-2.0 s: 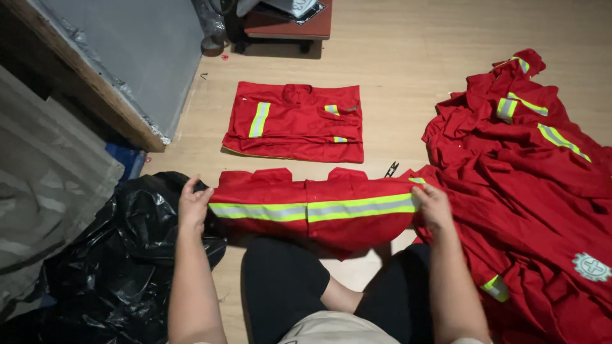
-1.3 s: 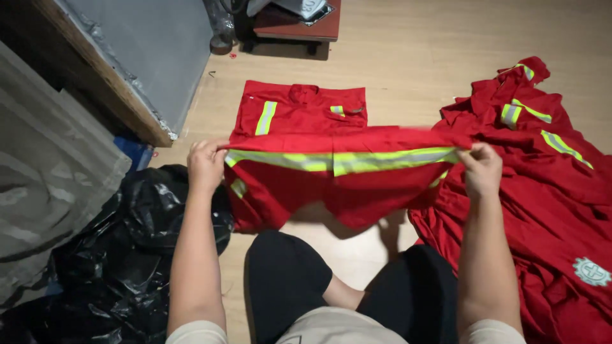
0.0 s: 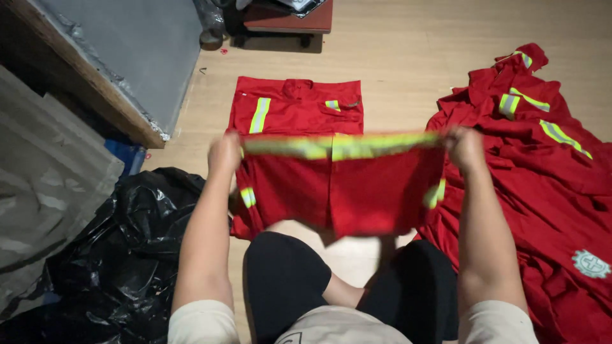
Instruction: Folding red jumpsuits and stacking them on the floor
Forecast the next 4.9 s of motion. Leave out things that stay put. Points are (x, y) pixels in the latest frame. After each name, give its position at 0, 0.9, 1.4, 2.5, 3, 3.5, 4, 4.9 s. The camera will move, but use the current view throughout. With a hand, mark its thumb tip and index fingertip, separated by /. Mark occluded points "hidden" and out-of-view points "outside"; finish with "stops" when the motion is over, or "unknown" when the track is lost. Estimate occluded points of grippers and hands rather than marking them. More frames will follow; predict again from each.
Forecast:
red jumpsuit with reflective stripes: (335, 186) (323, 206) (326, 211) (307, 211) (313, 202) (316, 193) (321, 187) (326, 188)
left hand: (235, 145)/(235, 149) (253, 236)/(261, 232) (255, 239)/(242, 230) (363, 201)/(363, 195) (370, 181)/(370, 175) (368, 183)/(367, 183) (366, 172)/(363, 175) (402, 197)/(386, 171)
right hand: (446, 147)/(442, 140) (399, 239)/(400, 239) (401, 242)/(400, 238) (426, 156)/(434, 150) (517, 193)/(529, 183) (561, 187)/(570, 192) (591, 212)/(594, 221) (596, 234)/(599, 250)

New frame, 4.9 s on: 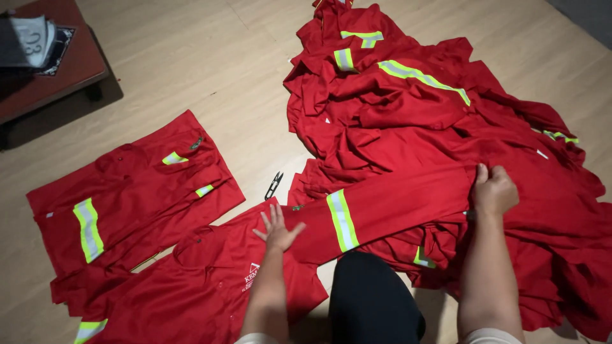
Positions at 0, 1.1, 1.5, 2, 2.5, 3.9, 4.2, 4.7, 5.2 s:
red jumpsuit with reflective stripes: (220, 282) (218, 273) (217, 275) (218, 276) (218, 283) (222, 304) (223, 305) (227, 280) (249, 266)
left hand: (307, 227)/(277, 204) (318, 216)/(314, 211) (309, 209)/(299, 212) (309, 210)/(304, 212) (308, 214)/(299, 211) (171, 322)/(155, 324) (141, 343)/outside (162, 340)/outside (133, 326)/(155, 311)
right hand: (482, 164)/(491, 177) (486, 165)/(490, 175) (487, 164)/(491, 175) (490, 165)/(493, 175) (487, 168)/(489, 178) (285, 279)/(285, 257) (289, 280)/(284, 254) (291, 235)/(300, 227) (292, 255)/(294, 229)

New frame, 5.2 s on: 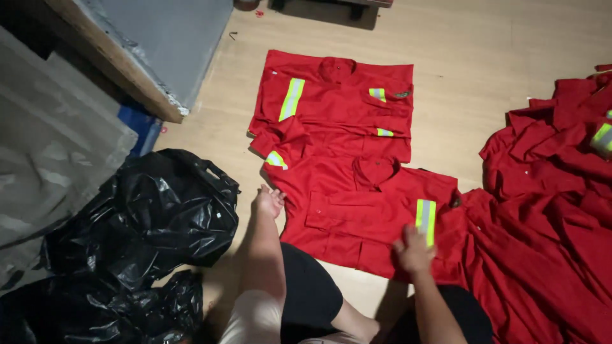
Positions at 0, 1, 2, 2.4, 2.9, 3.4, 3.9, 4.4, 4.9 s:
left hand: (264, 182)/(277, 186) (282, 160)/(279, 157) (143, 151)/(130, 138) (200, 155)/(197, 149) (343, 248)/(339, 242) (310, 239)/(299, 221) (301, 216)/(289, 205) (310, 207)/(296, 207) (307, 206)/(295, 205)
right hand: (398, 241)/(418, 224) (381, 247)/(399, 227) (383, 247)/(402, 228) (380, 238)/(398, 220) (383, 215)/(388, 214) (439, 212)/(441, 216) (445, 221)/(453, 220) (438, 232)/(465, 237) (427, 240)/(455, 241)

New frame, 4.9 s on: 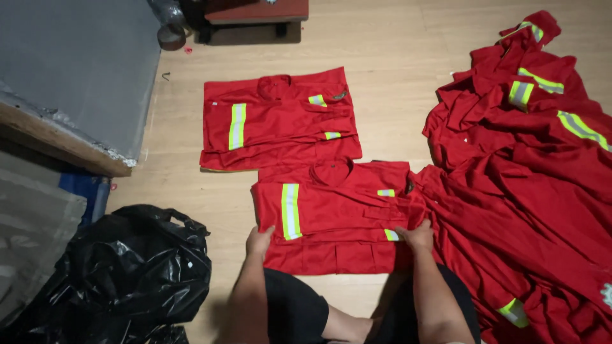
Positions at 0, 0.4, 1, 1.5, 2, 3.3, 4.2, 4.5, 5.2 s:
red jumpsuit with reflective stripes: (333, 220) (322, 223) (314, 196) (276, 116) stops
red jumpsuit with reflective stripes: (531, 250) (531, 250) (531, 250) (531, 250) (531, 250) outside (609, 325) outside outside
left hand: (276, 226)/(266, 228) (260, 228)/(251, 231) (242, 193)/(233, 191) (220, 123)/(185, 121) (290, 228)/(271, 216) (309, 262)/(305, 250) (306, 266)/(302, 255) (312, 264)/(307, 253) (519, 306)/(527, 288)
right hand: (396, 229)/(422, 224) (373, 227)/(392, 218) (378, 191)/(379, 186) (340, 131)/(357, 109) (365, 232)/(371, 218) (552, 284)/(566, 276) (571, 260)/(572, 262) (599, 297)/(584, 306) outside

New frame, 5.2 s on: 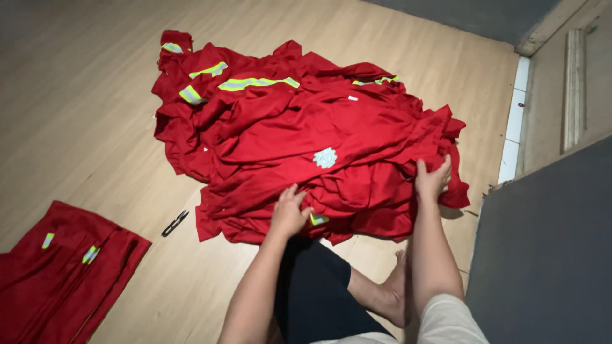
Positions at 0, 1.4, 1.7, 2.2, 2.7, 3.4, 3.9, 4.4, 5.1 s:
red jumpsuit with reflective stripes: (320, 174) (248, 219) (223, 256) (198, 313) (191, 318) (181, 336) (178, 332) (182, 319) (185, 327)
left hand: (310, 210)/(305, 194) outside outside outside outside outside outside outside outside
right hand: (418, 161)/(447, 155) (261, 237)/(284, 207) (246, 239)/(245, 224) outside outside/(216, 336) outside (181, 327)/(183, 326) outside/(185, 331) (188, 341)/(183, 323)

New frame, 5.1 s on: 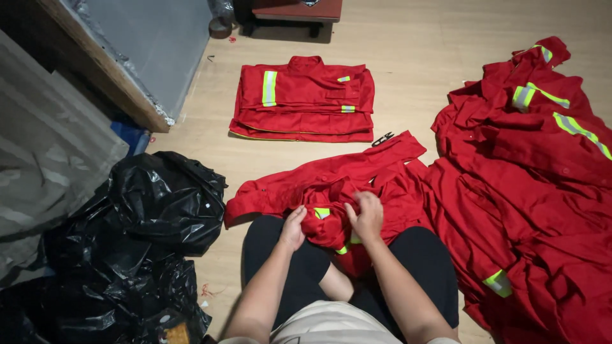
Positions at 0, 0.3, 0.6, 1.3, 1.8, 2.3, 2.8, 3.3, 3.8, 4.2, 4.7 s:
left hand: (306, 207)/(308, 204) (305, 208)/(305, 205) (304, 206)/(304, 205) (318, 207)/(317, 207) (309, 207)/(311, 208) (304, 204)/(309, 201) (334, 238)/(317, 202) (326, 227)/(316, 199) (333, 212)/(334, 208) (321, 207)/(324, 206) (311, 202)/(314, 201)
right hand: (343, 206)/(354, 196) (321, 223)/(323, 223) (321, 234)/(325, 237) (349, 212)/(350, 208) (349, 211)/(344, 212) (328, 226)/(332, 216) (351, 208)/(350, 212) (367, 198)/(363, 201) (356, 201)/(353, 203) (348, 201)/(349, 200) (337, 228)/(334, 224)

